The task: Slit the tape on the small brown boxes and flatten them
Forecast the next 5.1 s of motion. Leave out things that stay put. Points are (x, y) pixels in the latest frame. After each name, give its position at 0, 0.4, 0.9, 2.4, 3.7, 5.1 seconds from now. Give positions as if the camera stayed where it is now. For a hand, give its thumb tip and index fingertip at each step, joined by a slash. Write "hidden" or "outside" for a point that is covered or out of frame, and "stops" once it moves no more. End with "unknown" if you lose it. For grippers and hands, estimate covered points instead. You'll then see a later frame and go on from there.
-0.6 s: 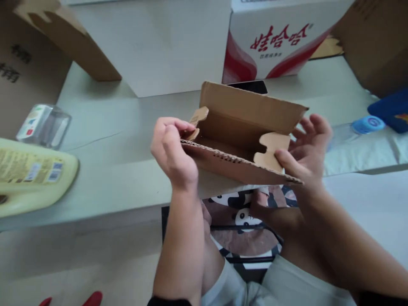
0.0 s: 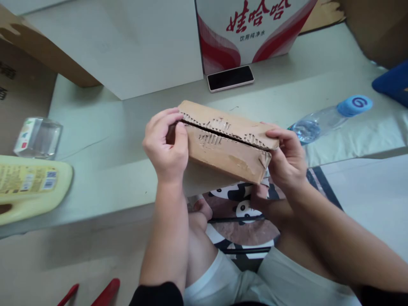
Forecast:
small brown cardboard box: (223, 143) (223, 143) (196, 103) (198, 138) (215, 122) (223, 123)
white utility knife: (250, 156) (250, 156) (250, 156) (250, 156) (303, 188) (313, 188)
left hand: (180, 125)/(183, 118) (174, 131)/(186, 128) (157, 129)/(163, 129) (175, 132)/(182, 123) (204, 129)/(212, 118) (210, 129)/(217, 120)
right hand: (270, 150)/(266, 136) (275, 144)/(266, 124) (238, 169)/(226, 150) (245, 162)/(232, 141) (291, 191)/(281, 181) (284, 185)/(288, 184)

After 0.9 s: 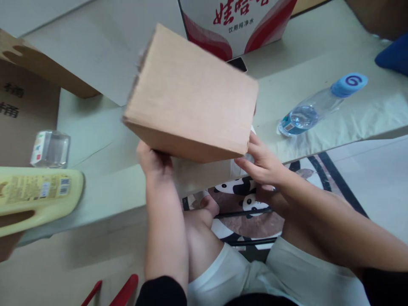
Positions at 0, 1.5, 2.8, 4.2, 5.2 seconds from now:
small brown cardboard box: (191, 100) (197, 135) (212, 118) (220, 119) (216, 119)
white utility knife: (248, 148) (248, 148) (296, 174) (305, 173) (318, 165)
left hand: (153, 130)/(160, 129) (170, 131)/(176, 121) (196, 124)/(204, 113) (201, 124)/(210, 116) (201, 125)/(208, 117)
right hand: (234, 162)/(221, 144) (240, 154)/(226, 135) (284, 178)/(275, 169) (278, 173)/(280, 171) (287, 160)/(278, 159)

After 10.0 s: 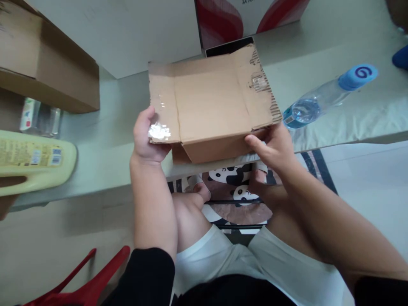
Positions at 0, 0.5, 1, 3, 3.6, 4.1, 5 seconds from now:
small brown cardboard box: (214, 104) (223, 111) (188, 85) outside hidden hidden hidden
small brown cardboard box: (51, 64) (51, 64) (51, 64) (51, 64) (51, 64) (51, 64) (191, 140)
right hand: (242, 136)/(247, 124) (280, 120)/(267, 129) (263, 132)/(262, 113) outside outside (58, 93)/(47, 90) (205, 152)/(190, 161)

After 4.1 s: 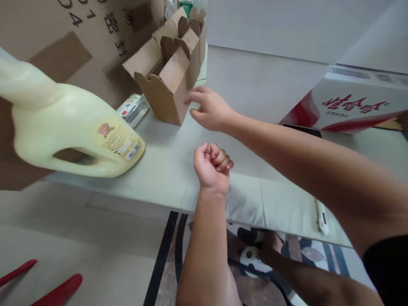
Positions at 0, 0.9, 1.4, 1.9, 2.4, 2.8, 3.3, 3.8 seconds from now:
small brown cardboard box: (166, 83) (244, 180) (266, 175) (263, 181) (246, 165) (258, 142) (301, 152) (261, 166)
left hand: (207, 144)/(210, 161) (194, 144)/(207, 137) (289, 142)/(290, 146) (295, 154)/(301, 152) (261, 147)/(277, 144) (261, 145)/(267, 140) unknown
right hand: (196, 112)/(185, 105) (345, 225)/(341, 232) (364, 220)/(367, 202) (378, 233)/(377, 211) (355, 220)/(359, 191) (371, 226)/(359, 191) (401, 247)/(397, 209) (364, 238)/(348, 204)

